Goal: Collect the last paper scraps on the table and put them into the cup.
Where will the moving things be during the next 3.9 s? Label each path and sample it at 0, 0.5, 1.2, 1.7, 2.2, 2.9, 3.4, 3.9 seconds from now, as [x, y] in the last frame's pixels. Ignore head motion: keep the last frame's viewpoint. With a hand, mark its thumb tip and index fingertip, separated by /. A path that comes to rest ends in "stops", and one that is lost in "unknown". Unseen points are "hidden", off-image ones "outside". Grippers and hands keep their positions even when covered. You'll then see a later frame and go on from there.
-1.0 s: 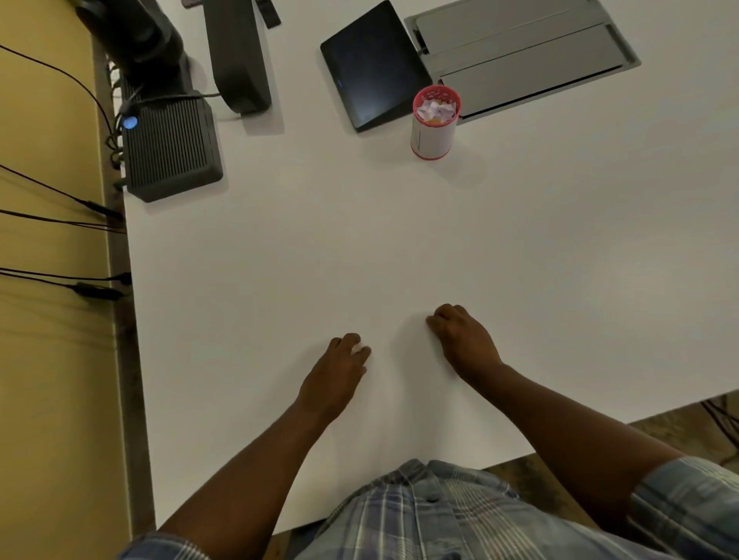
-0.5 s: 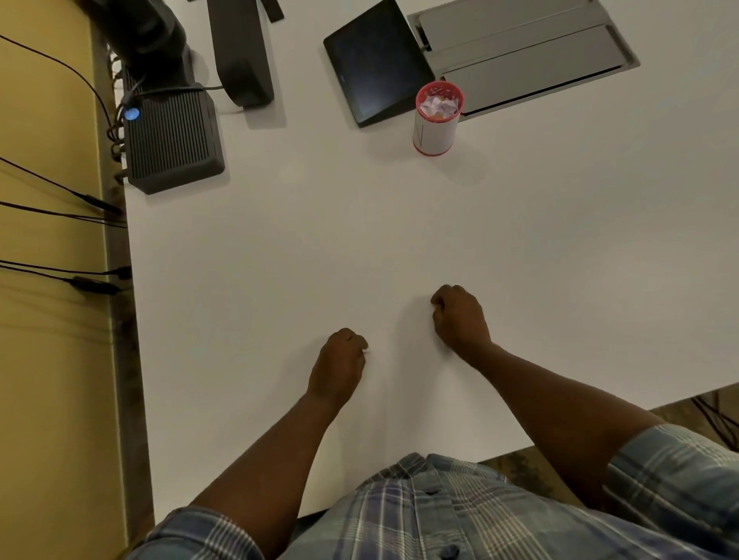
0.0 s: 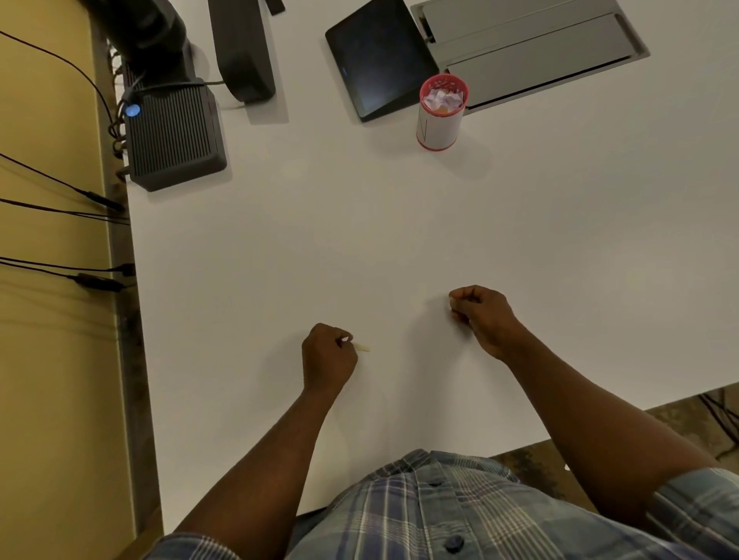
small white paper scrap: [348, 339] [364, 324] [389, 301] [402, 192] [396, 136] hidden hidden hidden
tiny white paper scrap: [450, 304] [447, 306] [450, 274] hidden hidden hidden hidden hidden
left hand: [340, 345]/[348, 342] [359, 349]/[358, 348] [393, 302]/[388, 294] [402, 197]/[398, 187] [396, 139]/[391, 130] [450, 105]/[451, 88] [464, 71]/[456, 64] [431, 96]/[435, 95]
right hand: [452, 305]/[450, 299] [448, 307]/[448, 300] [449, 278]/[449, 271] [465, 76]/[456, 72] [450, 71]/[449, 67] [437, 210]/[452, 187] stops

